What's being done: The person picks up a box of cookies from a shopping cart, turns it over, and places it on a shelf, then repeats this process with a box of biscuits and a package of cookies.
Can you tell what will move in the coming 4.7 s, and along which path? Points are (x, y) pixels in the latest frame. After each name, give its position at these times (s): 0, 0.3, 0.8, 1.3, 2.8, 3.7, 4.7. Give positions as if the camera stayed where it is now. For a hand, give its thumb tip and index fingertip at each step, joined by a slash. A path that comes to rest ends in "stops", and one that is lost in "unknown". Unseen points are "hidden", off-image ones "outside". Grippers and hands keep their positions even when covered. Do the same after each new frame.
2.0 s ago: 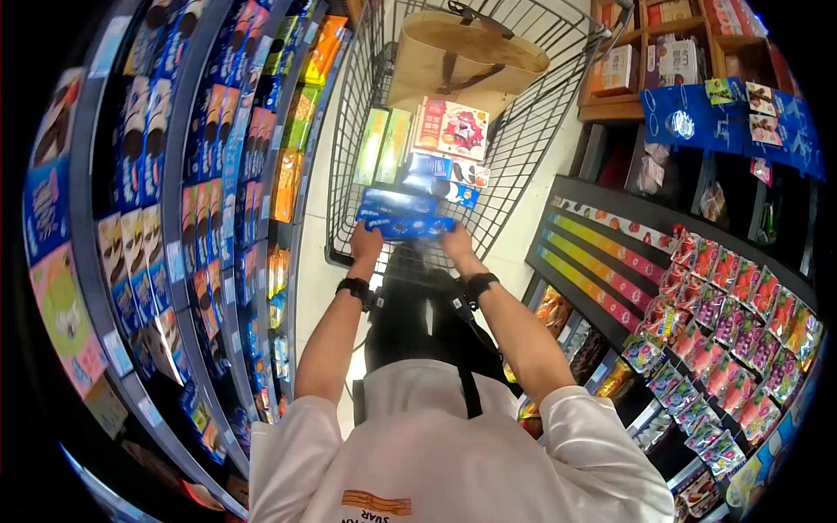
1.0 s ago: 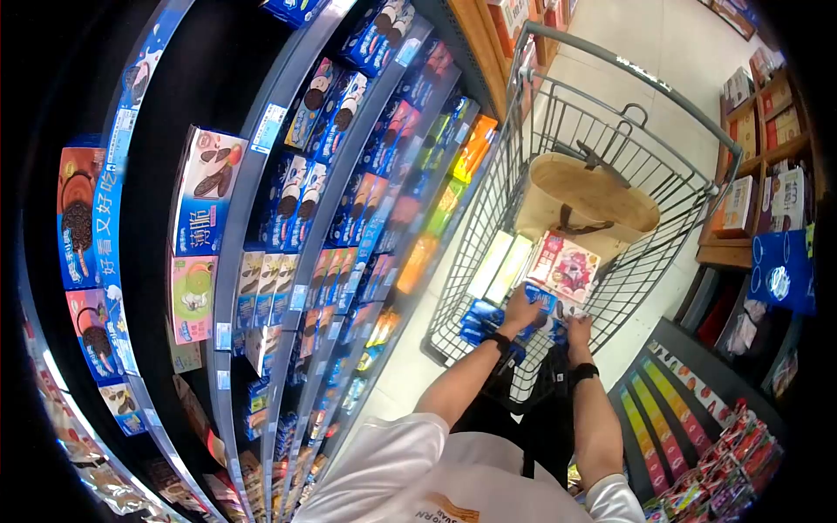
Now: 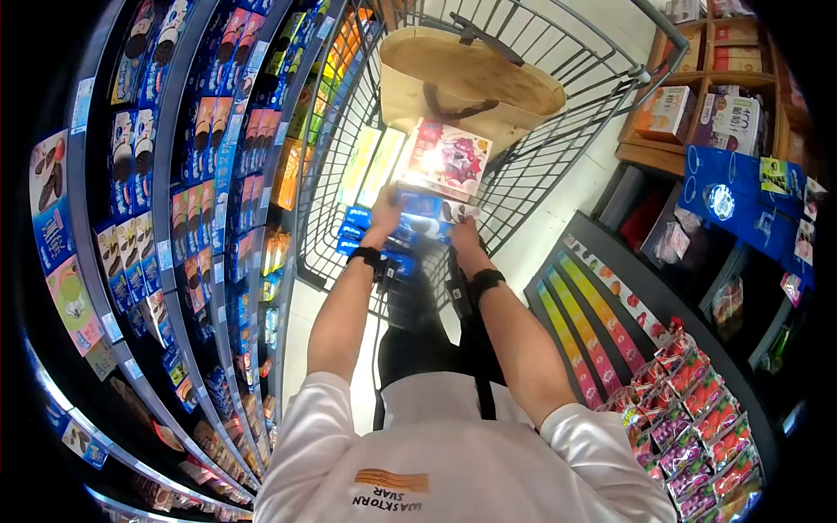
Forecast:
blue and white Oreo Thins box: (434, 208) (412, 213) (356, 251) (336, 299) (299, 419) (290, 402) (157, 329)
left hand: (405, 198)/(398, 186) (380, 208)/(366, 194) (284, 290)/(286, 269) (275, 318)/(292, 311) (278, 461)/(264, 443) (266, 441)/(253, 427) (164, 374)/(158, 369)
right hand: (454, 223)/(455, 214) (441, 231)/(450, 213) (399, 260)/(417, 233) (350, 309)/(367, 305) (312, 451)/(309, 419) (291, 419)/(291, 398) (150, 351)/(136, 331)

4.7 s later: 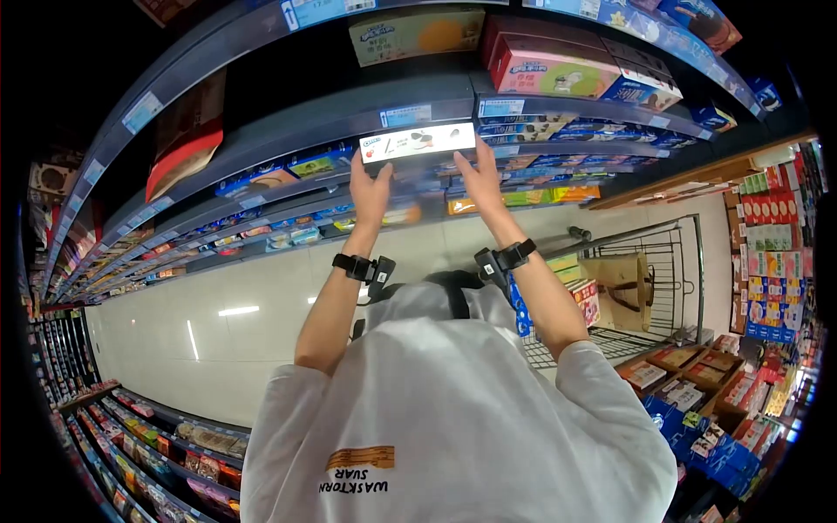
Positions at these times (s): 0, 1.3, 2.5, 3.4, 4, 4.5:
left hand: (389, 166)/(369, 149) (387, 147)/(379, 135) (380, 165)/(364, 154) (499, 358)/(502, 357) (540, 329)/(537, 326) (565, 319)/(558, 307)
right hand: (456, 156)/(472, 133) (446, 154)/(473, 126) (459, 184)/(482, 156) (522, 371)/(535, 362) (551, 341)/(549, 339) (547, 349)/(553, 334)

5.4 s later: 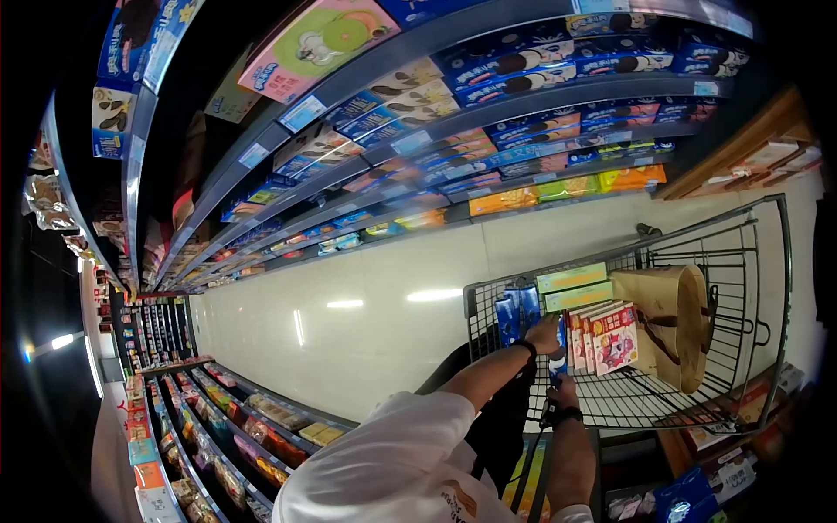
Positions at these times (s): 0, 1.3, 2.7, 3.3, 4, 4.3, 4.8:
blue Oreo cookie box: (558, 350) (605, 346) (579, 389) (571, 387) (563, 385) (488, 371) (354, 371)
left hand: (556, 342)/(557, 313) (544, 366)/(551, 326) (459, 450)/(458, 403) (462, 445)/(462, 400) (439, 448)/(434, 405) (368, 426)/(360, 391) (269, 410)/(267, 387)
right hand: (543, 389)/(555, 376) (638, 436)/(657, 415) (623, 507)/(651, 477) (619, 501)/(648, 477) (604, 491)/(624, 461) (533, 473)/(555, 444) (353, 449)/(368, 427)

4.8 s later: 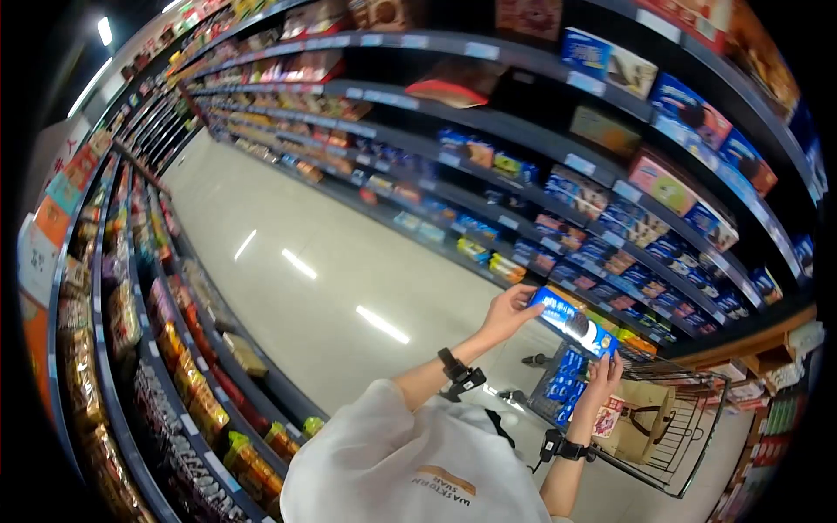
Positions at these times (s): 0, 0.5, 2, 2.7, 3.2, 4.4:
blue Oreo cookie box: (574, 323) (499, 310) (491, 243) (501, 202) stops
left hand: (540, 308)/(536, 291) (456, 297)/(453, 288) (468, 231)/(463, 223) (485, 198)/(477, 188) (488, 193)/(482, 186) (478, 197)/(474, 197)
right hand: (608, 357)/(611, 350) (534, 337)/(542, 330) (513, 256)/(522, 252) (513, 205)/(522, 207) (516, 204)/(525, 203) (503, 216)/(520, 212)

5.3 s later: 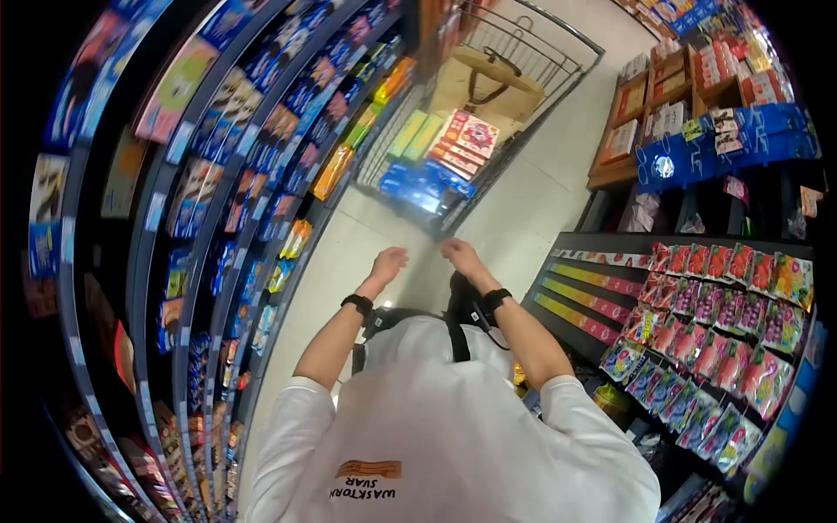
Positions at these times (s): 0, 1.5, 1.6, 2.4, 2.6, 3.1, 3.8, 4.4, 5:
blue Oreo cookie box: (413, 195) (425, 175) (433, 159) (342, 274) (315, 300) (264, 346) (232, 304) (217, 277) (226, 271)
left hand: (404, 252)/(407, 248) (396, 165)/(394, 160) (399, 151)/(397, 142) (297, 296)/(306, 301) (275, 328)/(285, 329) (239, 376)/(248, 375) (218, 331)/(218, 327) (201, 301)/(201, 299) (208, 285)/(211, 286)
right hand: (444, 248)/(442, 243) (452, 170)/(456, 177) (466, 156)/(468, 160) (378, 255)/(383, 250) (340, 277)/(345, 273) (269, 325)/(274, 316) (235, 284)/(241, 275) (217, 258)/(219, 244) (216, 246)/(210, 239)

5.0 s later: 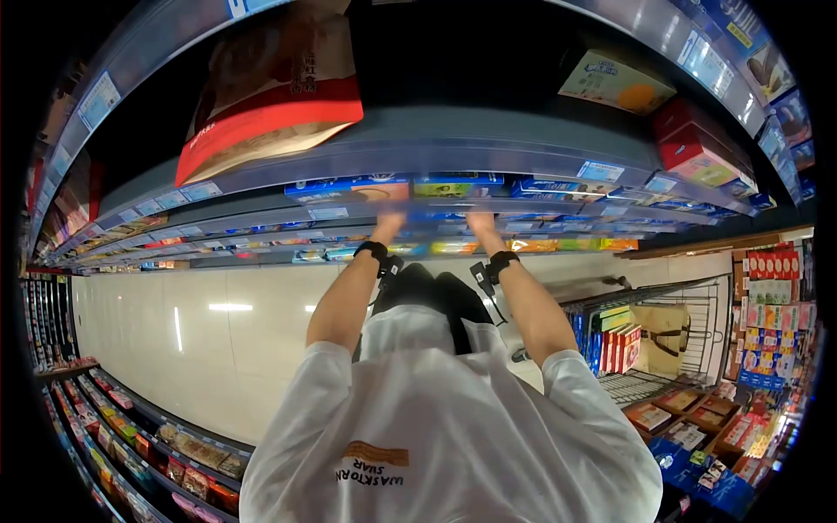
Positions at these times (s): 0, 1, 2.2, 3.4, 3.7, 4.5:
blue Oreo cookie box: (577, 335) (577, 335) (577, 335) (588, 349) (671, 361) (672, 418)
left hand: (402, 202)/(399, 203) (448, 319)/(446, 315) (604, 359)/(602, 355) (594, 328)/(589, 319) (672, 337)/(666, 333) (657, 429)/(661, 396)
right hand: (469, 200)/(469, 186) (516, 351)/(523, 339) (595, 393)/(596, 388) (594, 367)/(589, 365) (672, 384)/(669, 385) (683, 434)/(690, 414)

